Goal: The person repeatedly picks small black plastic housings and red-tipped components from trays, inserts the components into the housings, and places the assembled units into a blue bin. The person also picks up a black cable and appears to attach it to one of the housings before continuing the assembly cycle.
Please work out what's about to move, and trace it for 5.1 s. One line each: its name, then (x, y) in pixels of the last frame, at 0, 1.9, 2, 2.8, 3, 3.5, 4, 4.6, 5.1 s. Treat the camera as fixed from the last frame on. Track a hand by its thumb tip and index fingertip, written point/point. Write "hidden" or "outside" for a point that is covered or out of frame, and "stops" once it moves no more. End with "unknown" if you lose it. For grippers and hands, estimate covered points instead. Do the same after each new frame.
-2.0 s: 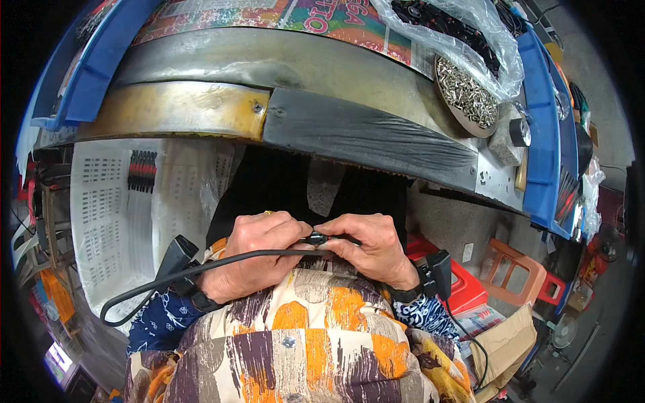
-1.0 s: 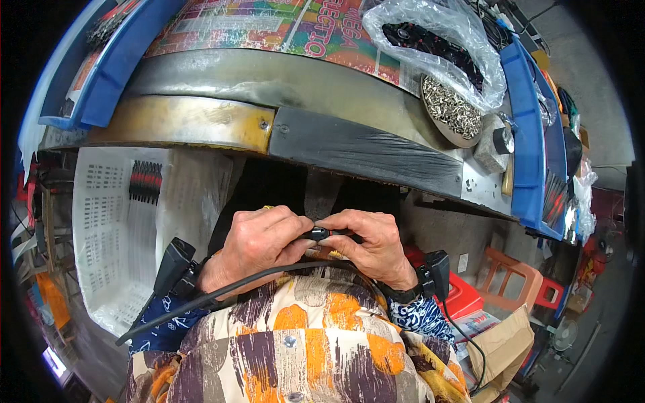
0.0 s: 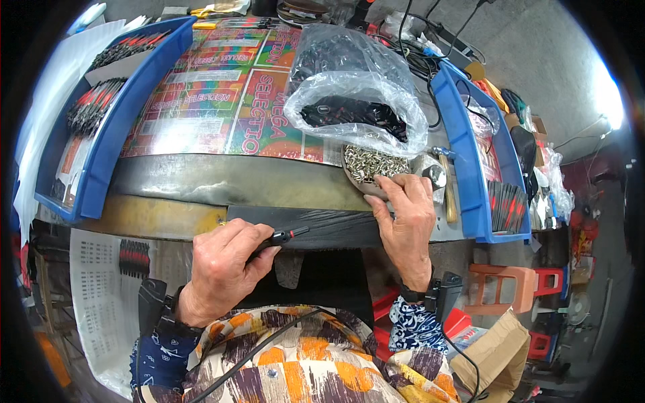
black plastic housing with red-banded tip: (279, 238) (294, 273) (294, 273) (291, 272) (290, 269) stops
left hand: (270, 248)/(267, 233) (286, 285)/(282, 269) (285, 285)/(282, 269) (283, 281)/(280, 268) (279, 280)/(279, 264) (280, 279)/(279, 261) (279, 281)/(281, 263) stops
right hand: (372, 199)/(380, 179) (309, 269)/(310, 260) (309, 268)/(310, 260) (306, 279)/(298, 262) (305, 281)/(299, 264) (301, 266)/(301, 256) (298, 270)/(299, 248) (296, 269)/(299, 265) (300, 265)/(299, 259)

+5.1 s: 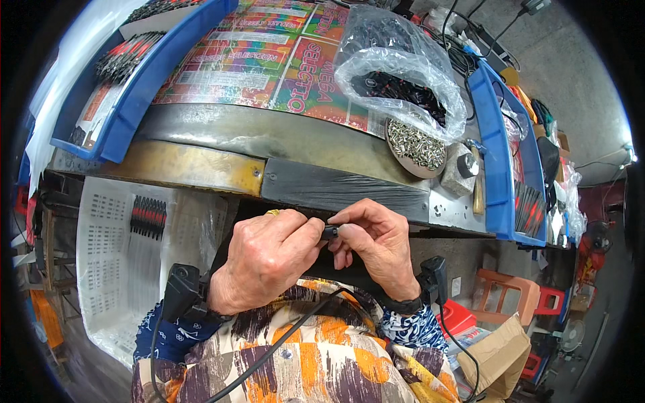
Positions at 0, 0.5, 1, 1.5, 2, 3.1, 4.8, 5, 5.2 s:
black plastic housing with red-banded tip: (329, 232) (330, 230) (336, 223) (320, 205) (323, 213) (324, 225) (324, 224) (328, 229) (326, 230)
left hand: (312, 243)/(318, 226) (315, 240)/(322, 223) (323, 232)/(330, 215) (309, 216)/(313, 200) (309, 222)/(311, 208) (313, 238)/(313, 221) (314, 235)/(319, 217) (313, 242)/(318, 223) (312, 240)/(316, 226)
right hand: (335, 229)/(333, 223) (334, 224)/(337, 221) (345, 219)/(349, 215) (400, 171)/(405, 155) (402, 169)/(407, 162) (334, 228)/(344, 219) (331, 219)/(328, 214) (338, 224)/(331, 217) (334, 224)/(327, 220)

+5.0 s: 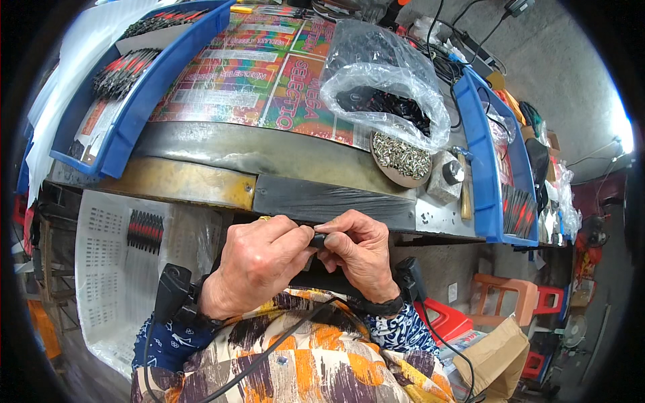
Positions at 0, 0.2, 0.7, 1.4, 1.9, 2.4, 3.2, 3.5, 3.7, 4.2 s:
black plastic housing with red-banded tip: (317, 240) (316, 241) (312, 240) (313, 241) (310, 238) (309, 239) stops
right hand: (326, 235)/(320, 229) (323, 235)/(317, 232) (317, 230)/(317, 233) (325, 230)/(316, 229) (321, 229)/(312, 230) (319, 229)/(312, 232) (311, 232)/(309, 235) (312, 231)/(310, 233) (319, 233)/(309, 234) (312, 231)/(306, 233)

